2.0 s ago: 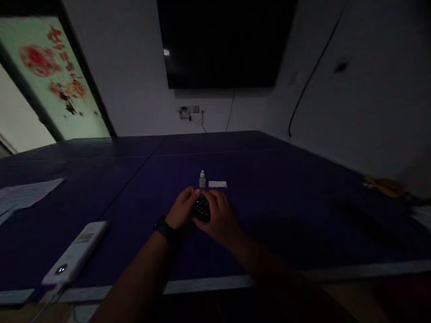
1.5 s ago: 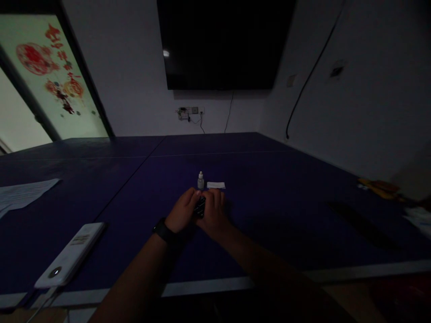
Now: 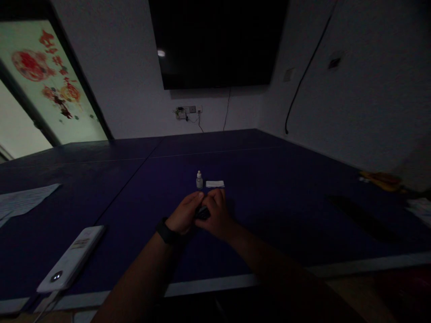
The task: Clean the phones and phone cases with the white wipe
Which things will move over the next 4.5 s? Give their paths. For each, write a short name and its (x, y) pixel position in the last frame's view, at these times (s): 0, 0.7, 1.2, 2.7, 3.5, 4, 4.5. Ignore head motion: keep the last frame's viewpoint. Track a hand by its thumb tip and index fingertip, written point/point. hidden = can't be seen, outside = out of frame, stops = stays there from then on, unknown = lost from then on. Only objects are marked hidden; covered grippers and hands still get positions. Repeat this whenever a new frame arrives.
blue smartphone: (203, 212) (204, 205) (218, 197) (222, 207) (222, 212) stops
patterned phone case with white interior: (201, 214) (201, 198) (199, 196) (196, 218) stops
left hand: (206, 194)/(204, 203) (195, 191)/(198, 197) (208, 209)/(199, 192) (192, 207)/(188, 204) (194, 207)/(189, 204) (195, 207)/(190, 203) (191, 196)/(189, 198)
right hand: (196, 217)/(199, 208) (201, 213)/(209, 194) (213, 204)/(218, 177) (217, 192)/(215, 197) (221, 201)/(223, 199) (220, 203)/(223, 203) (221, 192)/(224, 191)

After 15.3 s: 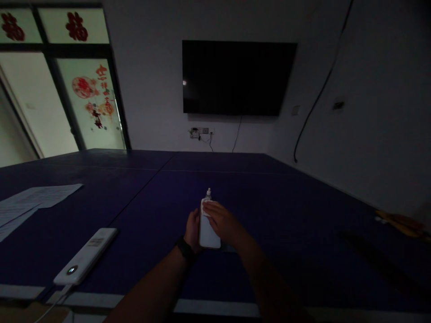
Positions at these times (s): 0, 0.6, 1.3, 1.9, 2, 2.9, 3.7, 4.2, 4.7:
white wipe: (207, 205) (212, 218) (211, 220) (210, 214) (206, 220) (209, 216) (209, 215) (201, 219) (203, 220)
right hand: (210, 217)/(200, 210) (209, 223)/(199, 218) (209, 227)/(198, 223) (208, 224)/(198, 217) (207, 228)/(197, 220) (207, 224)/(199, 219) (207, 228)/(198, 221) (206, 232)/(195, 224) (206, 231)/(195, 226)

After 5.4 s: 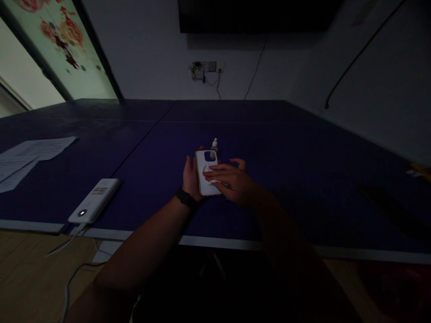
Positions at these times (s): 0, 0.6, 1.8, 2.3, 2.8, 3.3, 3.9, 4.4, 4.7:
white wipe: (208, 173) (203, 174) (206, 177) (211, 182) (215, 179) (212, 158) (233, 143) (210, 159) (209, 160)
left hand: (189, 155)/(203, 148) (188, 155)/(203, 147) (185, 155)/(200, 148) (185, 155)/(201, 148) (190, 155)/(206, 151) (200, 156)/(218, 153) (198, 155)/(217, 154) (192, 155)/(204, 151) (190, 155)/(202, 151)
right hand: (212, 183)/(201, 181) (209, 183)/(197, 180) (211, 188)/(200, 187) (209, 190)/(204, 192) (208, 180)/(209, 180) (219, 171)/(207, 166) (237, 158)/(230, 147) (218, 173)/(207, 166) (216, 175)/(205, 169)

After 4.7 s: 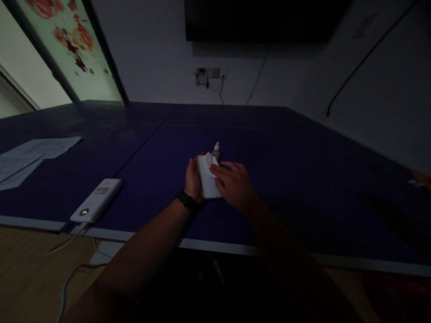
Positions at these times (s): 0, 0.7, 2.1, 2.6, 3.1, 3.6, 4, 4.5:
patterned phone case with white interior: (209, 177) (208, 177) (213, 179) (213, 180) (211, 178) (212, 182) (219, 181) (213, 185)
white wipe: (211, 163) (211, 169) (215, 168) (210, 174) (211, 168) (210, 172) (221, 166) (215, 172)
left hand: (193, 158)/(204, 155) (194, 157)/(206, 155) (196, 158)/(211, 155) (198, 159)/(213, 157) (196, 158)/(209, 155) (196, 160)/(210, 158) (202, 155)/(220, 156) (200, 163)/(211, 163)
right hand: (217, 179)/(207, 172) (217, 181)/(208, 177) (219, 178)/(213, 177) (217, 183)/(210, 182) (218, 179)/(212, 177) (215, 183)/(211, 183) (228, 176)/(221, 174) (220, 181)/(215, 180)

